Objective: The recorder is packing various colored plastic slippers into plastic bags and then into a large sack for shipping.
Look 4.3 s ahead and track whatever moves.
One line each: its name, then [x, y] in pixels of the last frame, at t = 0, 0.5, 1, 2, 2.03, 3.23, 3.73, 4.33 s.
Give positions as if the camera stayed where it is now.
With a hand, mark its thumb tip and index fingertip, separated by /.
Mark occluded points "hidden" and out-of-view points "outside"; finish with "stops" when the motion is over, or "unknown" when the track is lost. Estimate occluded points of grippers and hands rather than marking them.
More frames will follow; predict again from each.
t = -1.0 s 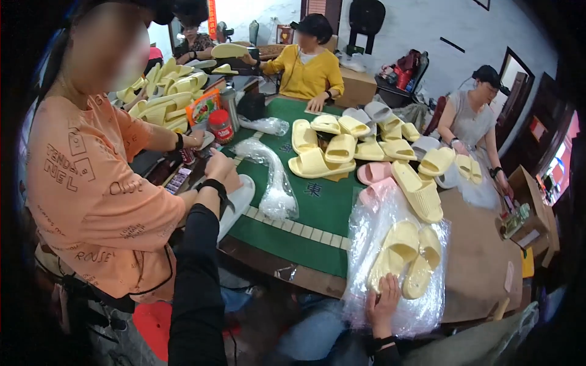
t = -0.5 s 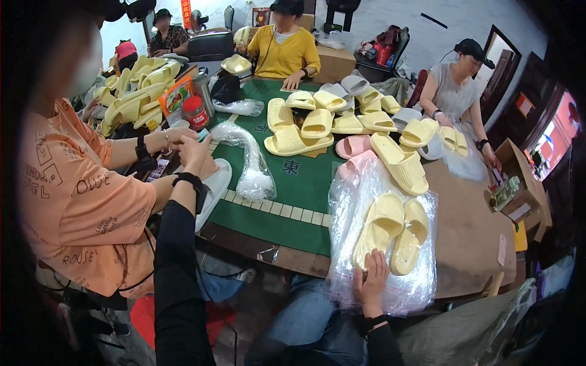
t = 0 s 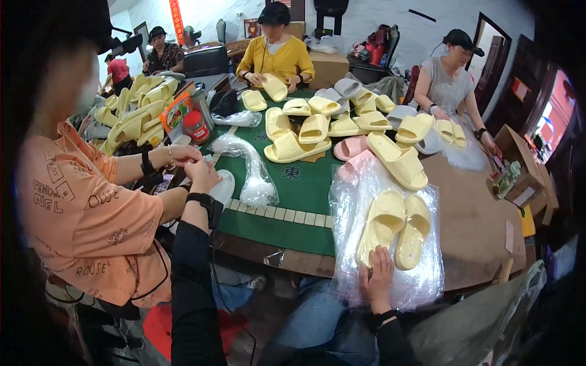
small teal packet: [209, 159] [327, 300] [325, 316] [307, 338] [307, 338] [306, 333] [312, 336] [311, 332]
left hand: [205, 155]/[203, 154] [321, 301]/[326, 297] [324, 315]/[323, 313] [307, 326]/[306, 332] [307, 325]/[306, 332] [310, 322]/[310, 328] [318, 328]/[316, 328] [317, 320]/[320, 326]
right hand: [365, 267]/[375, 253] [342, 300]/[352, 281] [327, 318]/[330, 315] [312, 336]/[313, 334] [311, 337]/[313, 335] [313, 332]/[319, 331] [318, 333]/[321, 332] [318, 328]/[324, 329]

